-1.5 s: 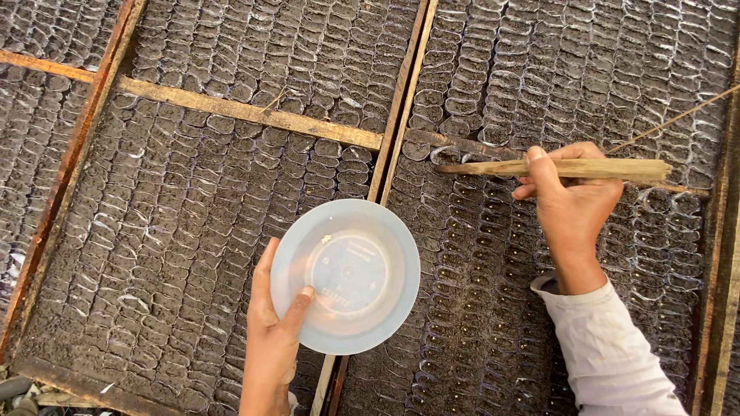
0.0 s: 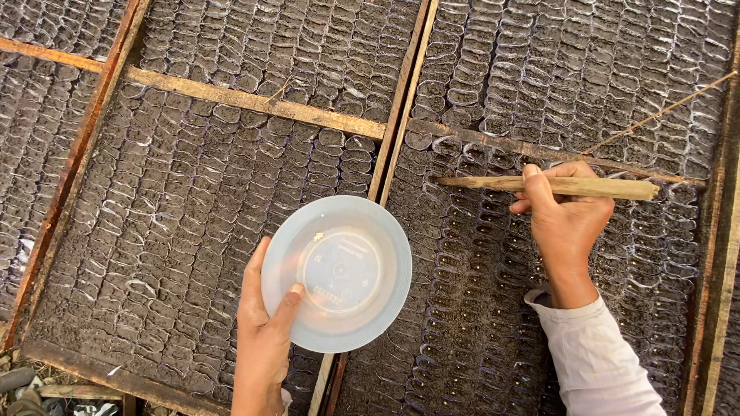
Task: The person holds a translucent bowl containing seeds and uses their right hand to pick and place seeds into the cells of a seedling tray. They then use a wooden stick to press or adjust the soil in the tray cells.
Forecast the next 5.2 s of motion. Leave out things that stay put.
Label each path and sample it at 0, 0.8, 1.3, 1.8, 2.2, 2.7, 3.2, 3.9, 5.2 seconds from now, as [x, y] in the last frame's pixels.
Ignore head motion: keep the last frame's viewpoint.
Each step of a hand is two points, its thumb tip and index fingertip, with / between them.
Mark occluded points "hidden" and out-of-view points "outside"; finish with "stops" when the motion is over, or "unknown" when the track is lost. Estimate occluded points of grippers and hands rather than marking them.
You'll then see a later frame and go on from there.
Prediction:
translucent plastic bowl: [336, 274] [332, 279] [331, 279] [327, 287] [319, 295] [317, 298] [315, 300] [313, 305] [296, 312]
pointed wooden stick: [548, 185] [546, 205] [537, 220] [549, 238] [536, 240] [529, 250] [530, 261] [526, 270] [520, 296]
left hand: [298, 285]/[266, 239] [293, 293]/[262, 247] [291, 294]/[259, 248] [286, 303]/[256, 254] [277, 311]/[249, 264] [274, 314]/[246, 266] [273, 316]/[242, 269] [271, 322]/[239, 274] [255, 335]/[215, 289]
right hand: [529, 164]/[541, 183] [528, 184]/[535, 202] [518, 198]/[516, 210] [528, 214]/[527, 223] [515, 218]/[517, 231] [512, 229]/[512, 241] [513, 240]/[514, 249] [507, 249]/[508, 261] [500, 274]/[502, 285]

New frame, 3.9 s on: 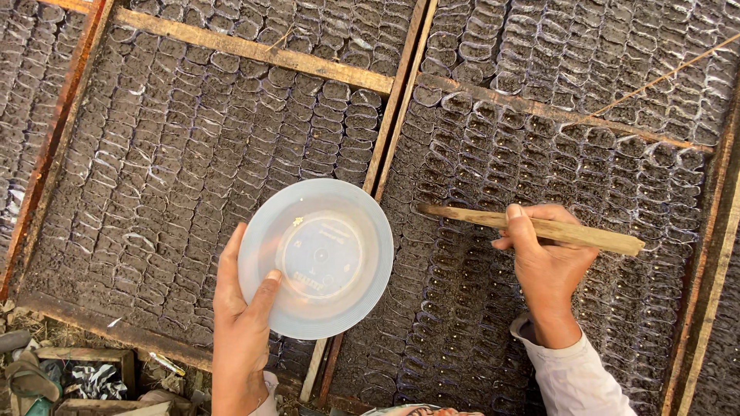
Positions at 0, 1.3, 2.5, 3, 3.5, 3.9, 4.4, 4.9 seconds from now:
translucent plastic bowl: [316, 259] [299, 265] [260, 353] [261, 372] [253, 381] [250, 377] [254, 374] [260, 374]
pointed wooden stick: [532, 226] [525, 252] [539, 286] [518, 293] [514, 303] [535, 322] [519, 323] [511, 331]
left hand: [274, 272]/[241, 226] [258, 285]/[216, 240] [217, 392]/[168, 345] [219, 412]/[173, 362] outside/[166, 374] outside/[163, 378] [221, 415]/[156, 378] [226, 413]/[164, 376]
right hand: [514, 205]/[514, 218] [506, 230]/[507, 241] [519, 261]/[521, 273] [500, 271]/[505, 284] [498, 280]/[497, 292] [520, 297]/[520, 312] [502, 298]/[503, 310] [497, 309]/[499, 319]

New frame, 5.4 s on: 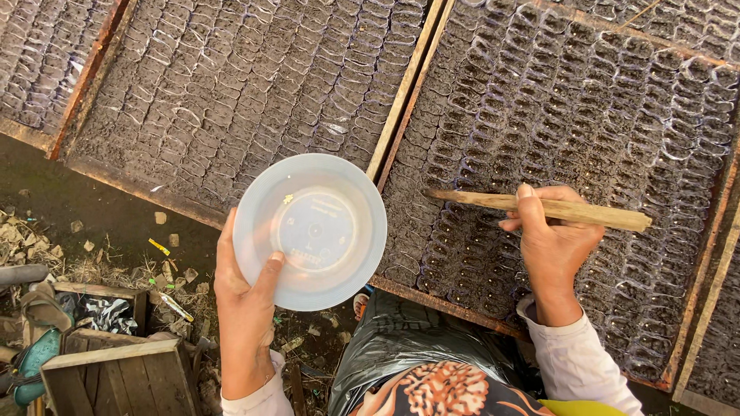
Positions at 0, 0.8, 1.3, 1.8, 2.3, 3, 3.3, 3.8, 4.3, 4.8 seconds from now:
translucent plastic bowl: [310, 232] [323, 241] [323, 241] [327, 236] [310, 225] [318, 218] [327, 209] [302, 207] [291, 210] [284, 216]
pointed wooden stick: [538, 207] [527, 221] [530, 230] [539, 241] [543, 256] [525, 266] [511, 270] [527, 281] [511, 282] [504, 289]
left hand: [277, 254]/[235, 211] [290, 262]/[259, 222] [289, 261]/[249, 219] [294, 257]/[261, 222] [279, 249]/[248, 216] [284, 242]/[256, 208] [293, 234]/[263, 200] [273, 236]/[241, 202] [260, 239]/[229, 208] [252, 250]/[220, 219]
right hand: [525, 186]/[523, 198] [515, 200]/[511, 208] [516, 208]/[512, 217] [524, 217]/[523, 228] [511, 239]/[530, 244] [493, 247]/[509, 251] [475, 252]/[491, 254] [497, 260]/[512, 269] [481, 263]/[495, 266] [474, 271]/[487, 274]

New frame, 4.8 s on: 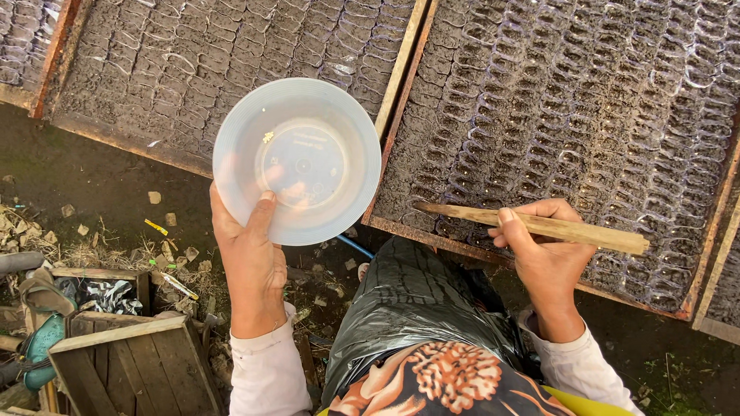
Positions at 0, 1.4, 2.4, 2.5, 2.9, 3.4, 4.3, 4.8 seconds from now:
translucent plastic bowl: [297, 162] [267, 176] [259, 171] [261, 172] [258, 173] [263, 171] [258, 170] [266, 166]
pointed wooden stick: [531, 224] [494, 234] [491, 231] [491, 230] [515, 237] [496, 227] [507, 214] [501, 199]
left hand: [267, 198]/[230, 165] [237, 208]/[202, 178] [229, 202]/[197, 170] [231, 202]/[199, 171] [226, 202]/[196, 175] [233, 203]/[201, 174] [230, 200]/[198, 173] [238, 197]/[206, 167]
right hand: [499, 209]/[512, 211] [460, 219]/[474, 222] [465, 214]/[477, 221] [466, 210]/[476, 219] [489, 217]/[501, 226] [462, 210]/[475, 214] [479, 193]/[491, 204] [473, 177]/[486, 188]

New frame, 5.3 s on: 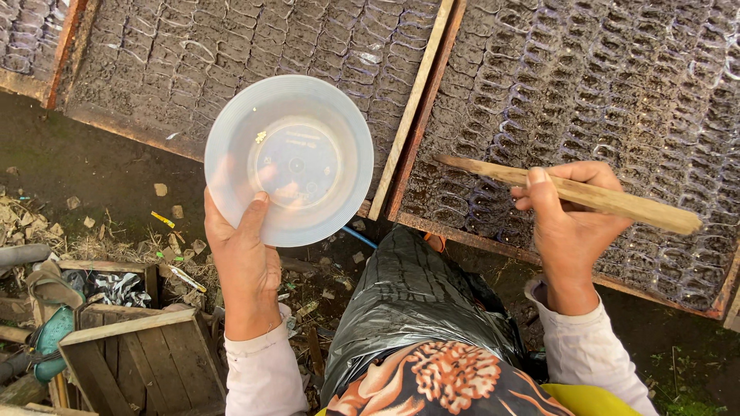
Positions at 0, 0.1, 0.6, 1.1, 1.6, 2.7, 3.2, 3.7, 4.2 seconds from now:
translucent plastic bowl: [289, 161] [287, 161] [285, 160] [294, 157] [299, 156] [311, 160] [340, 170] [335, 170] [308, 117]
pointed wooden stick: [568, 191] [553, 181] [571, 182] [554, 162] [558, 141] [589, 108] [583, 88] [599, 71] [596, 74]
left hand: [259, 195]/[228, 166] [261, 196]/[227, 166] [261, 194]/[225, 167] [266, 196]/[234, 167] [274, 197]/[242, 167] [300, 206]/[254, 177] [340, 215]/[287, 189] [331, 219]/[277, 195] [291, 159]/[244, 133]
right hand: [537, 165]/[553, 177] [524, 160]/[541, 171] [536, 159]/[556, 170] [521, 143]/[535, 147] [524, 121]/[536, 127] [547, 94]/[563, 97] [543, 76]/[556, 82] [556, 59]/[572, 64] [556, 63]/[570, 68]

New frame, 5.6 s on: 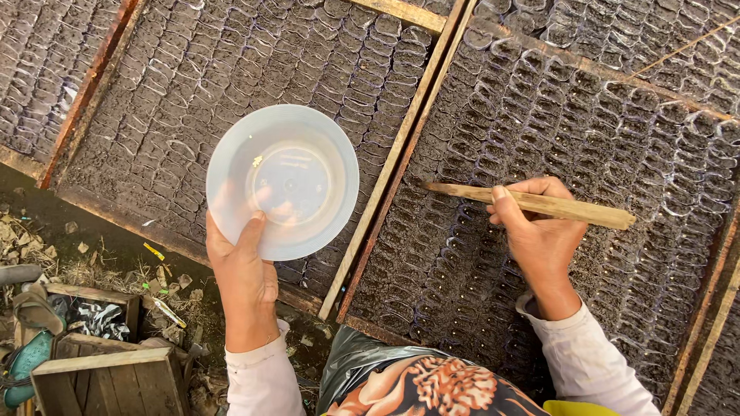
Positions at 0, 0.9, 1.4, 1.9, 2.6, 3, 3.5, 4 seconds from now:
translucent plastic bowl: [282, 181] [283, 181] [284, 178] [290, 173] stops
pointed wooden stick: [530, 202] [543, 191] [532, 177] [529, 162] [533, 153] [541, 157] [539, 141] [555, 130]
left hand: [262, 223]/[226, 189] [260, 212]/[231, 187] [261, 211]/[227, 183] [267, 206]/[237, 177] [271, 206]/[250, 183] [270, 209]/[248, 181] [273, 204]/[250, 178] [269, 198]/[244, 175]
right hand: [493, 187]/[507, 191] [513, 169]/[522, 180] [500, 160]/[512, 167] [497, 145]/[509, 152] [499, 134]/[514, 142] [511, 139]/[523, 145] [508, 125]/[522, 129] [525, 107]/[537, 119]

